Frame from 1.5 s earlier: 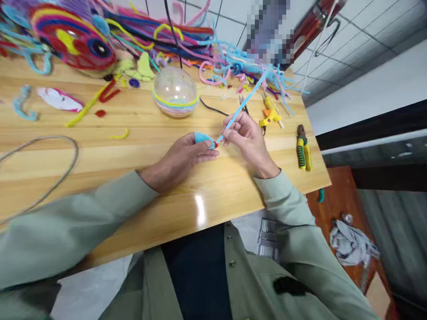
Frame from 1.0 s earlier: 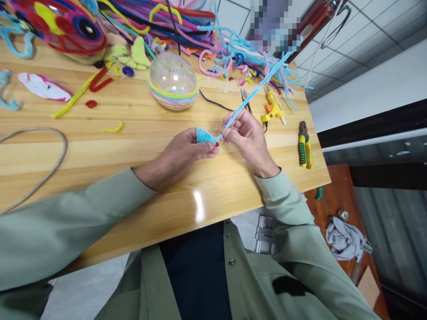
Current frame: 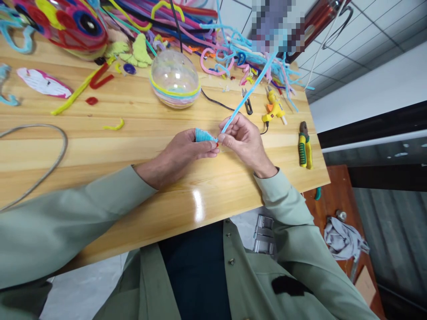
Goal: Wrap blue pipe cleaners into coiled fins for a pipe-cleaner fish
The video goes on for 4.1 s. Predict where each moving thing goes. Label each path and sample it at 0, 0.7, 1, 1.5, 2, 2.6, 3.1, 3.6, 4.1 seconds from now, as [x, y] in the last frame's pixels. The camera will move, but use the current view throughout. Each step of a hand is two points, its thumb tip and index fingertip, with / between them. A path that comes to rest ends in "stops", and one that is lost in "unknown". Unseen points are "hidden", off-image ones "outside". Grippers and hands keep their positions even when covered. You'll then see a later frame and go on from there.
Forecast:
right hand: [216, 140]/[220, 129] [216, 139]/[222, 130] [215, 139]/[221, 130] [216, 136]/[224, 129] [217, 137]/[224, 129] [218, 136]/[224, 128] stops

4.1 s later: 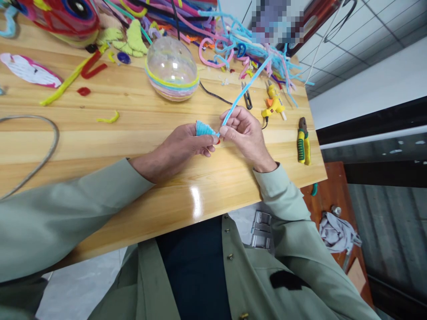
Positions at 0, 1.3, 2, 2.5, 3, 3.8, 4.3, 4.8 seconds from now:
long light blue pipe cleaner: [247, 87] [234, 91] [232, 93] [232, 92] [231, 91] [236, 84] stops
left hand: [220, 141]/[215, 146] [225, 139]/[213, 141] [227, 139]/[214, 142] [231, 141]/[215, 140] [220, 142]/[216, 142] stops
right hand: [220, 129]/[220, 120] [219, 129]/[214, 127] [220, 131]/[214, 126] [221, 130]/[213, 128] stops

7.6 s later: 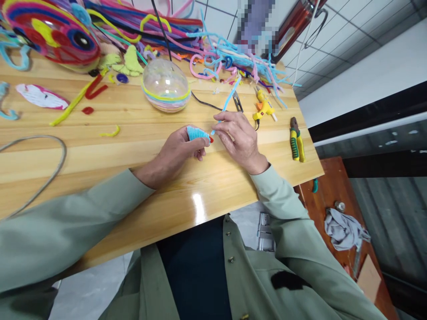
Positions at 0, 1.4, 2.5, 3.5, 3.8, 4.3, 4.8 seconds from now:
blue coiled fin with red tip: [197, 133] [197, 132] [155, 82] [78, 10] [156, 68] [190, 111] [209, 136]
long light blue pipe cleaner: [229, 99] [224, 103] [191, 83] [192, 141] [227, 151] [259, 163] [250, 167]
left hand: [209, 143]/[206, 143] [210, 144]/[205, 148] [194, 87]/[179, 110] [147, 4]/[137, 57] [196, 80]/[180, 90] [215, 141]/[204, 131] [214, 119]/[209, 126]
right hand: [218, 133]/[211, 130] [214, 139]/[207, 133] [195, 83]/[186, 87] [154, 20]/[150, 38] [190, 63]/[190, 68] [230, 110]/[231, 101] [211, 125]/[214, 122]

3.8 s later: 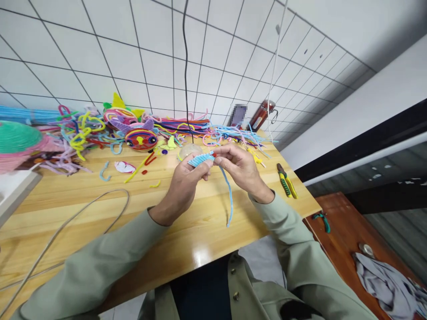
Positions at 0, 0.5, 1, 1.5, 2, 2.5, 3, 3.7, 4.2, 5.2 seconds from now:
blue coiled fin with red tip: [199, 160] [210, 173] [220, 183] [220, 183] [220, 183] [220, 183] [213, 187] [214, 178] stops
long light blue pipe cleaner: [230, 191] [251, 198] [247, 202] [248, 205] [238, 208] [235, 208] [238, 211] stops
left hand: [215, 163]/[207, 165] [222, 186]/[214, 180] [221, 174]/[218, 177] [224, 174]/[216, 181] [222, 173]/[213, 182] [215, 172]/[213, 178] [210, 191]/[212, 186] [222, 181]/[214, 180] [223, 181]/[216, 181] [225, 183]/[216, 180]
right hand: [213, 158]/[210, 155] [230, 171]/[230, 164] [220, 177]/[221, 175] [217, 180]/[219, 178] [214, 182]/[217, 178] [219, 180]/[220, 175] [222, 181]/[222, 178] [220, 181]/[221, 178] [219, 184]/[219, 181] [221, 185]/[219, 184]

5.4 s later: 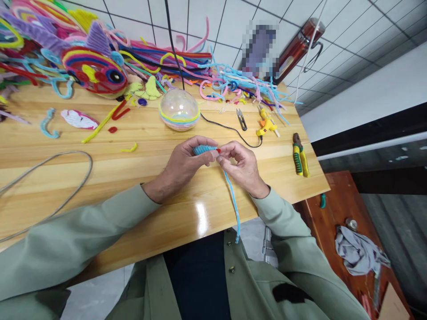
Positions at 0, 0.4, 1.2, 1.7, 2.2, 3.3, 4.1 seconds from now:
blue coiled fin with red tip: [204, 149] [203, 150] [204, 154] [209, 151] [213, 161] [210, 162] [206, 157]
long light blue pipe cleaner: [233, 194] [236, 193] [235, 194] [237, 193] [238, 195] [241, 186] [230, 194]
left hand: [221, 155]/[214, 147] [222, 155]/[213, 148] [220, 153]/[214, 156] [221, 157]/[218, 149] [219, 155]/[214, 159] [215, 155]/[212, 159] [212, 157]/[206, 163]

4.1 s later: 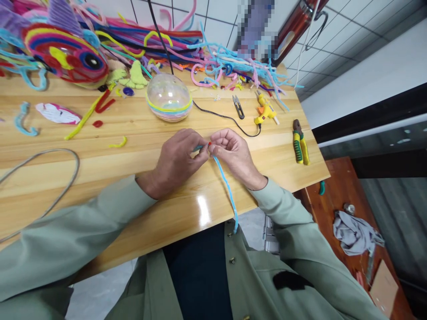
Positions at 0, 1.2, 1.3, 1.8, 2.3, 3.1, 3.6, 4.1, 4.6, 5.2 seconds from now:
blue coiled fin with red tip: [199, 148] [203, 155] [204, 156] [209, 156] [212, 157] [212, 156] [218, 177] [212, 206] [200, 236] [177, 269]
long light blue pipe cleaner: [228, 187] [137, 161] [125, 161] [146, 148] [153, 144] [163, 130] [171, 146] [175, 179] [175, 203] [187, 232]
left hand: [208, 149]/[202, 155] [214, 143]/[206, 150] [214, 144]/[207, 148] [215, 144]/[209, 145] [224, 147]/[215, 155] [218, 140]/[208, 153] [228, 161]/[215, 175] [201, 198]/[181, 198] [196, 228]/[190, 222] [177, 256]/[176, 247]
right hand: [205, 148]/[212, 140] [208, 142]/[211, 142] [206, 144]/[211, 143] [209, 140]/[214, 147] [213, 139]/[218, 146] [216, 142]/[218, 146] [226, 166]/[224, 160] [217, 201]/[219, 185] [200, 244]/[207, 218] [164, 300]/[188, 260]

